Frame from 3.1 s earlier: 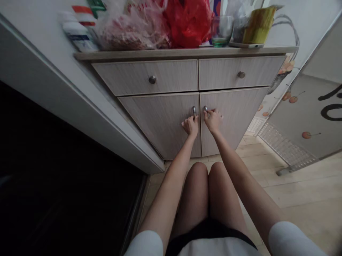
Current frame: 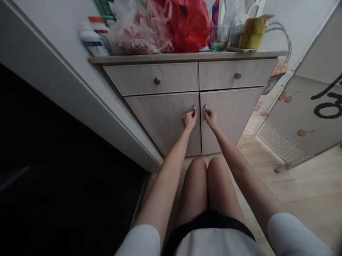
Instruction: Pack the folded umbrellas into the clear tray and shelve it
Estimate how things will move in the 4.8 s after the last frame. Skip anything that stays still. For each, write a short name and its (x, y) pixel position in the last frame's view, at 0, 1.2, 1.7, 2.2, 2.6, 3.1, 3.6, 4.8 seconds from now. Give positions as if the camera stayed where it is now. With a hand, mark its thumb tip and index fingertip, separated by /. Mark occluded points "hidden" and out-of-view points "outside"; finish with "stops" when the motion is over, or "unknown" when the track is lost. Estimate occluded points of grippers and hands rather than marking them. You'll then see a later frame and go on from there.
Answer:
light wood cabinet door: (168, 124) (138, 150) (125, 151) (110, 152) stops
light wood cabinet door: (228, 119) (262, 135) (278, 135) (279, 131) stops
clear plastic tray: hidden (211, 108) (211, 108) (211, 108) (212, 107) (212, 106) (215, 118) (208, 154)
left hand: (196, 114)/(197, 116) (126, 170)/(123, 175) unknown
right hand: (205, 112)/(204, 113) (282, 149)/(280, 148) (311, 144)/(319, 148) (289, 126)/(288, 122) (229, 108)/(228, 106) (231, 106)/(230, 107) (240, 123)/(240, 124) (231, 154)/(233, 152)

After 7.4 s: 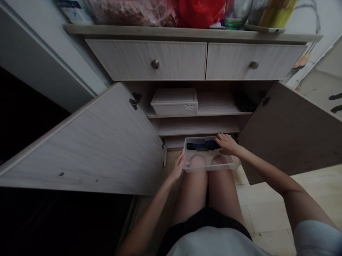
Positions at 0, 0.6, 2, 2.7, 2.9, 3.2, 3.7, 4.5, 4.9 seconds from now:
navy plaid folded umbrella: (241, 102) (241, 100) (209, 152) stops
black plaid folded umbrella: (250, 102) (250, 102) (250, 102) (250, 102) (250, 102) (245, 99) (242, 100) (212, 145) (210, 156)
right hand: (219, 149)/(214, 142) (239, 107)/(241, 104) (224, 153)/(216, 149) (223, 152)/(216, 144) (235, 116)/(236, 110) (244, 106)/(248, 103) (242, 109)/(249, 101) (229, 147)/(223, 140) (227, 158)/(219, 153)

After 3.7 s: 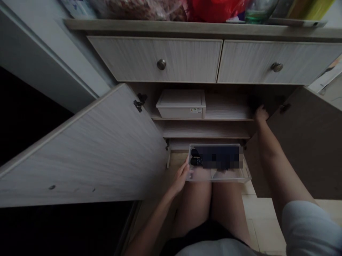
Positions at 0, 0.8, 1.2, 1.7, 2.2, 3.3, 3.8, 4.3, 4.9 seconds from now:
white plastic drawer case: (181, 104) (181, 104) (181, 104) (181, 104) (181, 104) (185, 105) (183, 108) (173, 125) (181, 132)
clear plastic tray: (217, 163) (219, 165) (218, 164) (219, 164) (219, 164) (219, 163) (231, 157) (243, 151) (242, 141)
black plaid folded umbrella: (255, 105) (220, 156) (217, 167) (219, 170) stops
left hand: (190, 163)/(189, 156) (191, 164)/(191, 156) (190, 164)/(191, 155) (190, 164)/(190, 155) (192, 165)/(191, 155) (162, 107)/(162, 107) (162, 107)/(165, 111) (144, 127)/(152, 129) (151, 137)/(158, 137)
right hand: (254, 115)/(263, 106) (240, 160)/(234, 151) (237, 171)/(227, 164) (243, 156)/(238, 148) (244, 158)/(235, 156) (246, 159)/(236, 157) unknown

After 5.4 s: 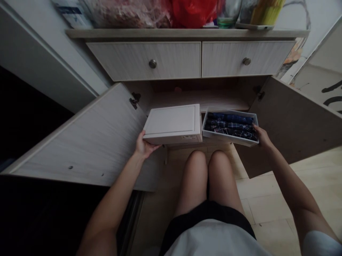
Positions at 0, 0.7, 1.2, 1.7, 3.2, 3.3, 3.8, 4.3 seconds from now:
white plastic drawer case: (173, 124) (178, 125) (193, 126) (198, 125) (200, 103) (199, 103) (199, 99) (199, 94)
left hand: (146, 130)/(153, 130) (152, 129)/(158, 129) (165, 130)/(171, 130) (172, 129)/(177, 129) (188, 111)/(182, 106) (191, 114)/(186, 105) (194, 112)/(191, 101) (194, 104)/(190, 94)
right hand: (252, 124)/(249, 126) (245, 123)/(243, 125) (228, 120)/(225, 123) unknown

